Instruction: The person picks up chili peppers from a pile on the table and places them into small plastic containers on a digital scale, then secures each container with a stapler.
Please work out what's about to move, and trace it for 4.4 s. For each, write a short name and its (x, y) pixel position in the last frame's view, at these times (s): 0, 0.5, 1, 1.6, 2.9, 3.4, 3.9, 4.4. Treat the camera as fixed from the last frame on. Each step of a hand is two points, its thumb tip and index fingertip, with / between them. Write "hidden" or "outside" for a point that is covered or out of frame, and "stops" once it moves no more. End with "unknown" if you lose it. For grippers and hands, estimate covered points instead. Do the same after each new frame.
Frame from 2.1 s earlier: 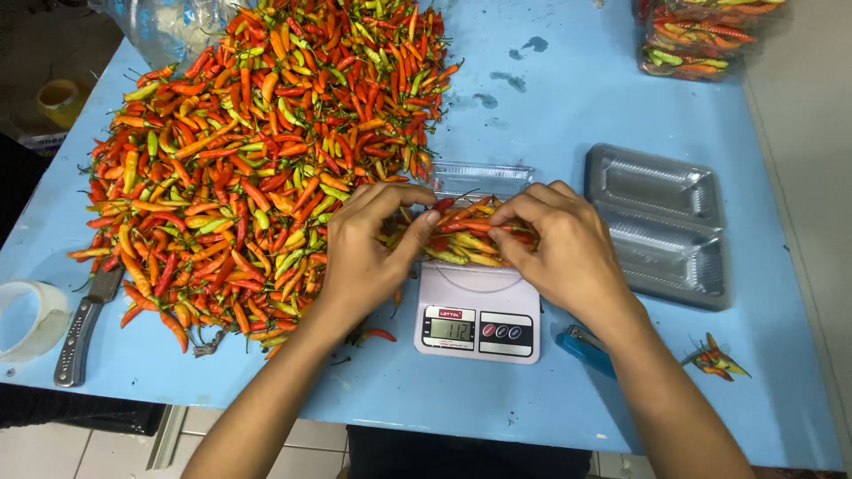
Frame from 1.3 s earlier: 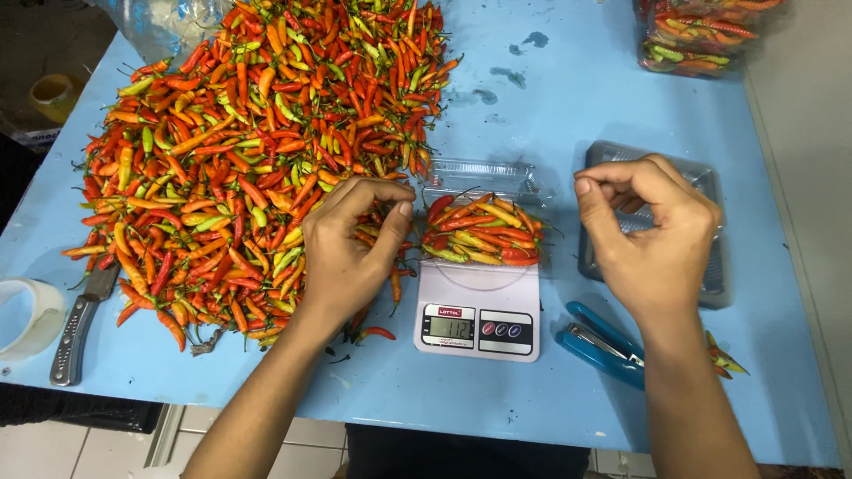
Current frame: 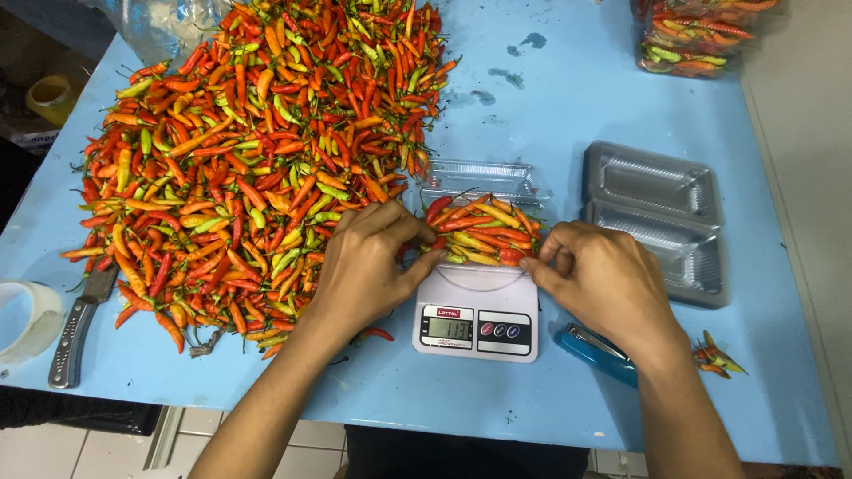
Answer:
left hand: (440, 251)/(428, 243) (446, 228)/(444, 216) (445, 227)/(441, 221) (465, 277)/(462, 254) (445, 235)/(444, 221) (444, 230)/(446, 222) (403, 177)/(397, 165) (411, 144)/(411, 141)
right hand: (529, 268)/(547, 272) (528, 266)/(547, 266) (533, 260)/(553, 263) (528, 260)/(549, 261) (540, 252)/(551, 251) (543, 250)/(553, 249) (562, 181)/(564, 165) (588, 148)/(586, 132)

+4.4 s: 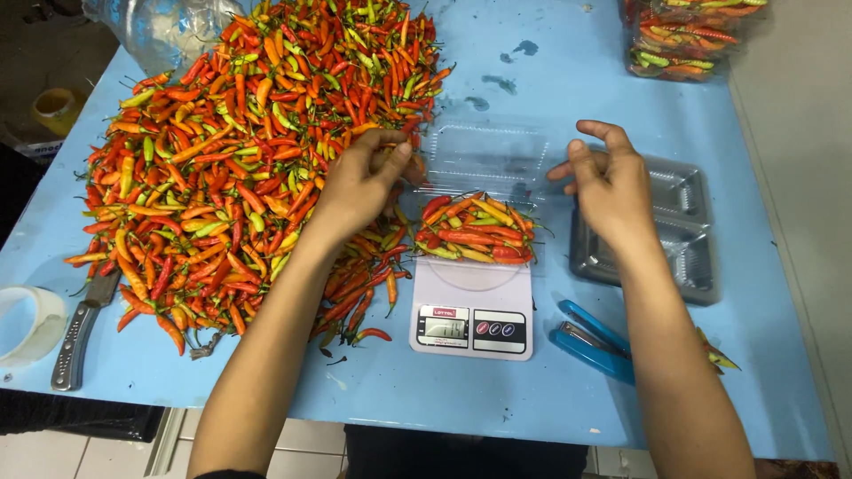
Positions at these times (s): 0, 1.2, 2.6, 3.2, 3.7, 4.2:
blue stapler: (594, 345) (594, 345) (594, 345) (594, 345) (582, 311) (593, 328)
left hand: (406, 145)/(406, 142) (457, 264)/(461, 228) (457, 262)/(480, 241) (466, 271)/(486, 249) (503, 268)/(503, 275) (502, 266)/(496, 277)
right hand: (577, 146)/(575, 132) (515, 267)/(512, 211) (487, 313)/(480, 264) (534, 268)/(542, 290) (558, 297)/(561, 281) (573, 347)/(608, 300)

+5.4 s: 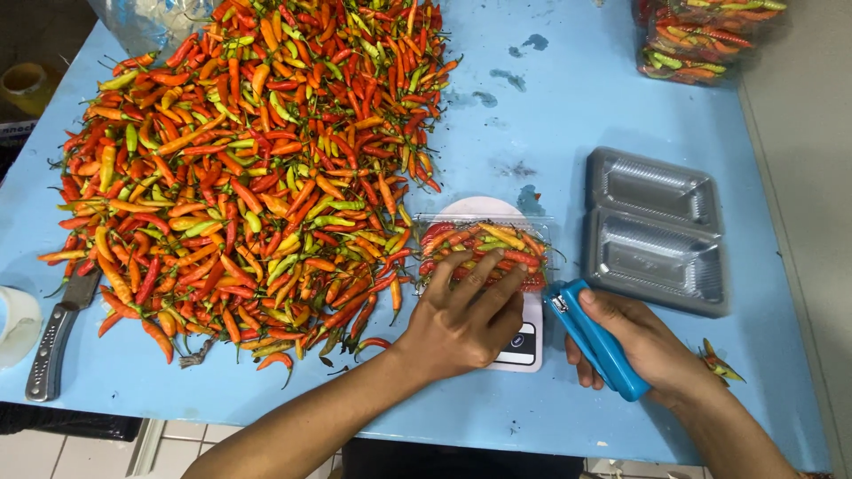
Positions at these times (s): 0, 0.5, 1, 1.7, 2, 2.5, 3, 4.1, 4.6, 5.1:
clear plastic clamshell container: (481, 254) (478, 260) (481, 259) (484, 254) (502, 241) stops
blue stapler: (596, 339) (590, 343) (601, 319) (596, 345) (569, 362) (563, 367) (579, 383) (549, 356) stops
left hand: (518, 298)/(513, 303) (517, 301)/(510, 309) (516, 297)/(517, 303) (448, 293)/(443, 285) (478, 298)/(468, 303) (484, 300)/(481, 302) (488, 299)/(477, 306) (497, 314)/(505, 307) (501, 313)/(500, 311) (498, 317)/(498, 311)
right hand: (582, 291)/(565, 330) (570, 300)/(561, 327) (565, 306)/(582, 295) (563, 336)/(570, 316) (542, 348)/(531, 322) (533, 363)/(527, 318) (553, 377)/(541, 329) (528, 313)/(501, 332) (521, 300)/(512, 340) (522, 298)/(514, 341)

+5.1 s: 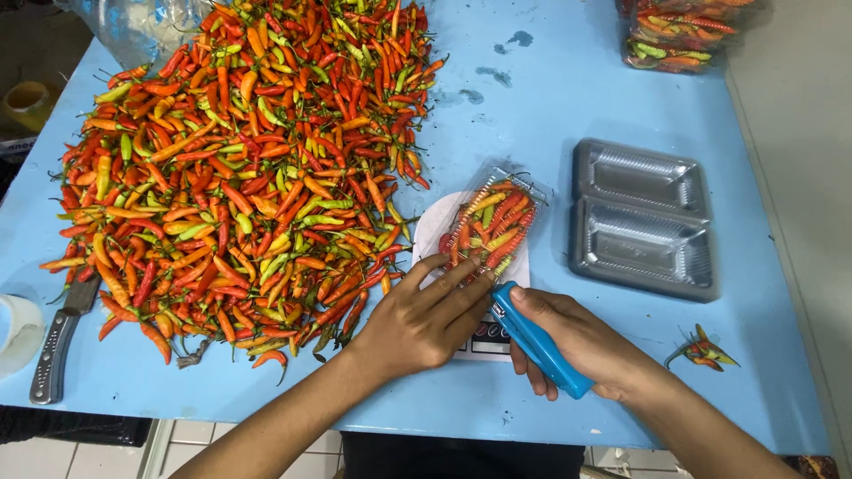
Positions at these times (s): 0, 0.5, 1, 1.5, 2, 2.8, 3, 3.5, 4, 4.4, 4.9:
clear plastic clamshell container: (490, 229) (490, 229) (489, 221) (498, 222) (500, 226) (551, 174) (628, 101) (698, 79) (681, 85) (685, 81) (684, 70)
blue stapler: (541, 339) (539, 339) (539, 335) (592, 334) (614, 339) stops
clear plastic clamshell container: (643, 216) (643, 216) (643, 216) (643, 216) (643, 216) (643, 216) (643, 216) (643, 216) (643, 216) (643, 216) (659, 191)
left hand: (488, 306)/(487, 301) (489, 310)/(487, 303) (482, 303)/(487, 301) (506, 326)/(489, 264) (488, 285)/(492, 226) (524, 244)/(544, 184) (594, 170)/(598, 55) (672, 69)/(642, 81) (657, 84)/(640, 85) (660, 84)/(647, 87) (600, 150)/(581, 143)
right hand: (513, 288)/(507, 331) (509, 289)/(509, 335) (512, 284)/(496, 324) (572, 351)/(599, 295) (598, 318)/(622, 271) (596, 164)/(606, 125) (694, 110)/(714, 74) (743, 89)/(760, 74) (720, 92)/(733, 94) (724, 100)/(743, 95) (735, 179)/(731, 167)

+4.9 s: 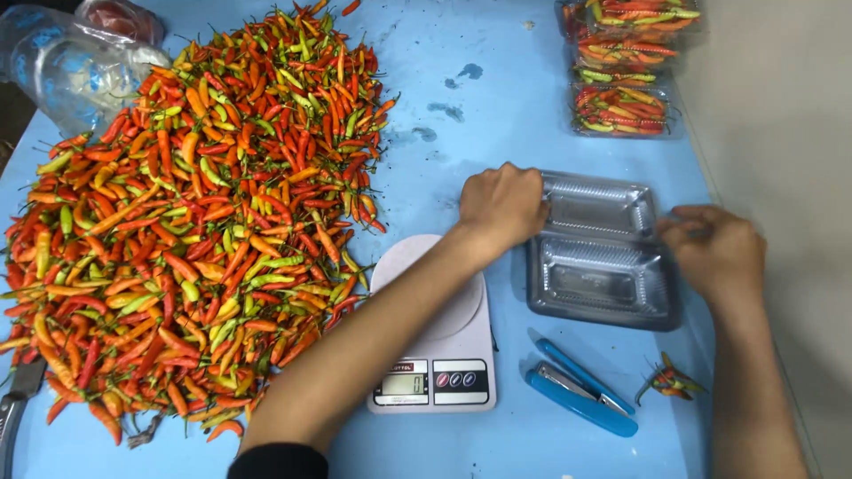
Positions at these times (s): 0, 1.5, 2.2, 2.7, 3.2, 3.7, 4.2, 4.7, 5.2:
clear plastic clamshell container: (600, 243) (533, 264) (433, 284) (430, 285) (433, 280) (434, 284) (435, 282) (431, 281) (429, 297)
handful of chili peppers: hidden hidden hidden hidden (182, 257) (173, 244) (145, 210) (185, 184) (426, 247)
left hand: (542, 204)/(526, 195) (450, 245)/(449, 212) (260, 295)/(193, 211) (248, 290)/(192, 210) (239, 284)/(206, 223) (213, 270)/(198, 214) (168, 244)/(162, 167) (212, 223)/(219, 144) (432, 275)/(456, 220)
right hand: (675, 227)/(672, 214) (589, 266)/(576, 273) (504, 274)/(494, 286) (499, 278)/(489, 292) (498, 279)/(488, 291) (499, 280)/(488, 292) (497, 284)/(486, 293) (489, 284)/(484, 290) (487, 277)/(479, 283)

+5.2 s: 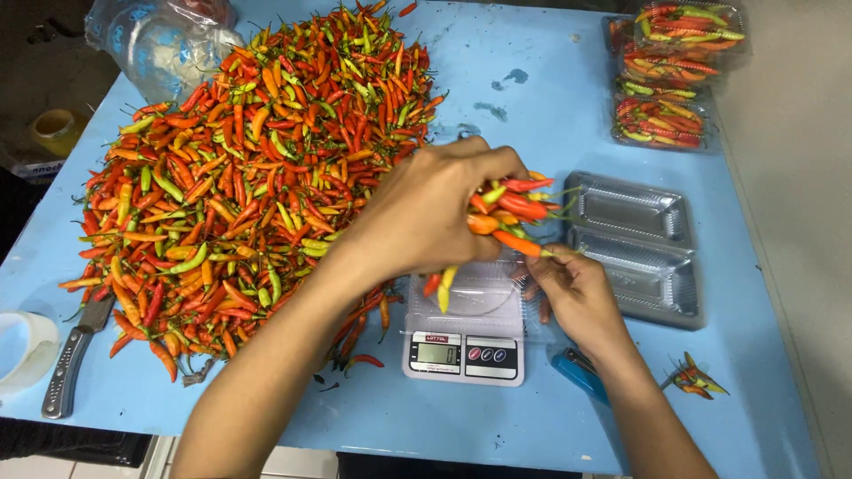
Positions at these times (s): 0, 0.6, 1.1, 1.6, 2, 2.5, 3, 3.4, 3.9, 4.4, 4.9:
clear plastic clamshell container: (473, 273) (478, 254) (477, 229) (468, 222) (462, 241) stops
handful of chili peppers: (486, 217) (487, 284) (490, 269) (484, 269) (478, 266) (465, 265) (457, 263) stops
red chili pepper: hidden (513, 299) (507, 320) (500, 404) (500, 404) (500, 404) (487, 404) (491, 405) (497, 262) hidden hidden
red-orange chili pepper: hidden hidden hidden hidden hidden (473, 199) (473, 199) (473, 199) (473, 199) (473, 199) (457, 210)
left hand: (489, 243)/(516, 192) (470, 315)/(528, 269) (472, 296)/(524, 247) (466, 298)/(513, 242) (474, 284)/(497, 239) (452, 261)/(461, 234) (448, 244)/(455, 226) (435, 240)/(441, 218) (419, 199)/(424, 184) (436, 201)/(442, 193) (435, 200)/(441, 203)
right hand: (528, 258)/(519, 264) (537, 259)/(527, 265) (527, 235)/(522, 231) (527, 242)/(532, 225) (532, 249)/(528, 232) (522, 353)/(516, 333) (488, 404)/(506, 407) (501, 415)/(499, 410) (498, 268)/(499, 255) (506, 200)/(503, 193) (485, 207)/(483, 210)

